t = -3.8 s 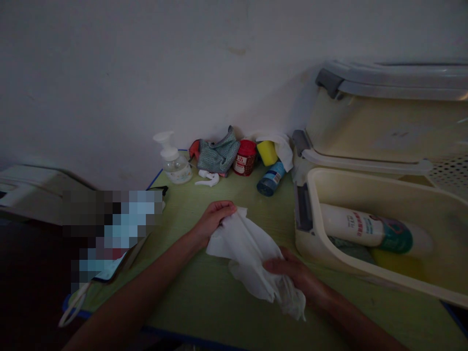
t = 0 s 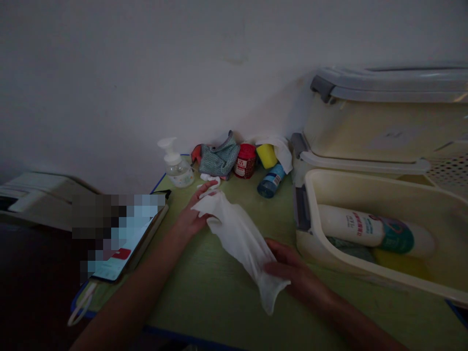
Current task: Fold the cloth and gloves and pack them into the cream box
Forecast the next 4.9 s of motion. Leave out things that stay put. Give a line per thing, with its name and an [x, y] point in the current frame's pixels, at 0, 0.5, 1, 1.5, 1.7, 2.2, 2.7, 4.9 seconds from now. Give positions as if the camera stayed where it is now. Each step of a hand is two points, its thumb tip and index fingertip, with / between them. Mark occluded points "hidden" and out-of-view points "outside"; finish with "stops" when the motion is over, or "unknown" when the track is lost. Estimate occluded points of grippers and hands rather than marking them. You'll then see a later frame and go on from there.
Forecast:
translucent white glove: [243, 244] [254, 235] [250, 243] [247, 232] stops
grey-green cloth: [219, 158] [219, 158] [219, 158] [219, 158] [224, 154] [216, 125] [224, 136] [200, 161]
left hand: [215, 190]/[214, 183] [235, 210]/[234, 188] [250, 220]/[257, 195] [218, 185]/[216, 180] [230, 175]/[226, 158] [205, 132]/[211, 125] [228, 136]/[226, 134] unknown
right hand: [265, 267]/[252, 246] [271, 258]/[265, 222] [261, 270]/[247, 258] [258, 268]/[247, 255] [259, 269]/[248, 255] [258, 268]/[247, 254] stops

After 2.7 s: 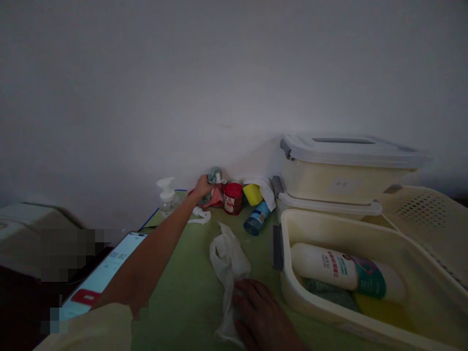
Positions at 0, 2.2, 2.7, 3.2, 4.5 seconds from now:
grey-green cloth: [214, 176] [190, 201] stops
white cloth: [265, 188] hidden [264, 189] [256, 206] [256, 206]

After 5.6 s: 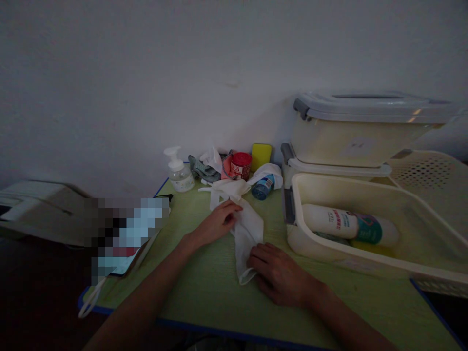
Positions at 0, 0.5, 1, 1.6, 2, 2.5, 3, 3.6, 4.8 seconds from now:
translucent white glove: [247, 234] [244, 233] [244, 230] [238, 235] [244, 230] [241, 193] [239, 188] [241, 164] [236, 165]
cream rubber glove: [228, 189] [225, 190] [199, 199] [179, 201] stops
left hand: [233, 216]/[243, 212] [221, 202]/[228, 196] [193, 195]/[196, 187] [253, 252]/[252, 218] [245, 206]/[242, 209] [231, 159]/[228, 159] [222, 153]/[220, 153] [223, 130]/[213, 127] [213, 104]/[208, 102]
right hand: [257, 276]/[250, 273] [257, 270]/[249, 271] [256, 268]/[248, 268] [262, 240]/[246, 226] [259, 207]/[256, 203] [269, 171]/[268, 168] [271, 156]/[271, 162] [275, 126]/[278, 130] [270, 113]/[281, 114]

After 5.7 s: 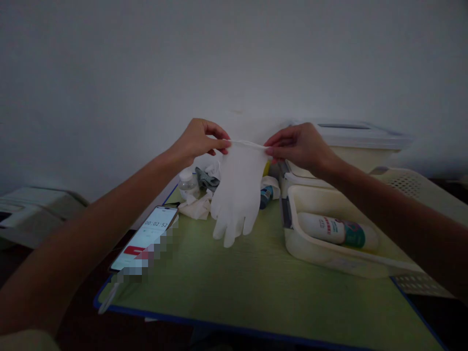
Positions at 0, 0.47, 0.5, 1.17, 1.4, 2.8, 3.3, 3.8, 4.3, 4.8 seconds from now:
translucent white glove: [240, 190] [240, 187] [239, 198] [239, 253] [241, 257] [238, 257] stops
left hand: [231, 144]/[227, 140] [221, 186]/[222, 190] [220, 200]/[222, 205] [214, 301]/[218, 305] [234, 254]/[237, 256] [219, 219]/[223, 208] [220, 217]/[221, 205] [221, 211]/[217, 204] [223, 211]/[215, 204] [222, 209]/[213, 202]
right hand: [262, 149]/[266, 147] [267, 197]/[258, 202] [265, 213]/[256, 218] [261, 306]/[259, 312] [256, 276]/[253, 281] [252, 235]/[249, 225] [248, 233]/[247, 224] [247, 233]/[246, 222] [230, 245]/[224, 234] [218, 260]/[217, 238]

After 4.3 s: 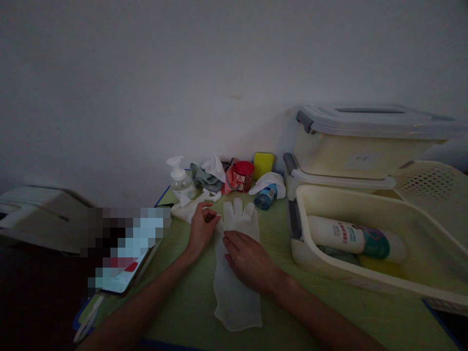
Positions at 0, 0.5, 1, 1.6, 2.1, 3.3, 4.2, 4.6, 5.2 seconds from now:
left hand: [221, 214]/[212, 207] [220, 212]/[210, 204] [219, 210]/[206, 201] [218, 219]/[219, 210] [224, 214]/[218, 206] [217, 215]/[217, 205] [216, 213]/[220, 210] [215, 211]/[219, 214] [214, 216]/[219, 217]
right hand: [228, 254]/[222, 241] [214, 272]/[213, 245] stops

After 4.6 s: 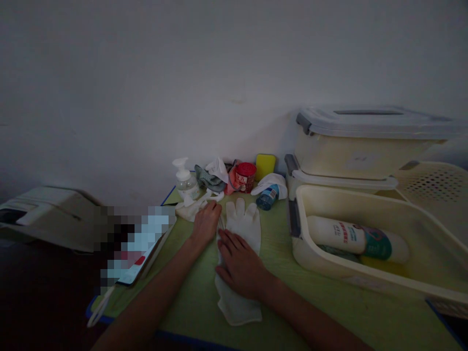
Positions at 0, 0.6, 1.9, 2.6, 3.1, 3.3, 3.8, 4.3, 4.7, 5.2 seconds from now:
small blue bottle: [268, 197] [268, 197] [268, 197] [268, 197] [268, 197] [268, 197] [271, 197] [278, 198] stops
left hand: [218, 210]/[221, 213] [216, 215]/[221, 216] [216, 222]/[221, 216] [221, 222]/[224, 225] [230, 206]/[237, 206] [249, 205]/[253, 205] [257, 208]/[264, 209] [254, 208]/[258, 208] [258, 207]/[262, 210] [249, 200]/[255, 199]

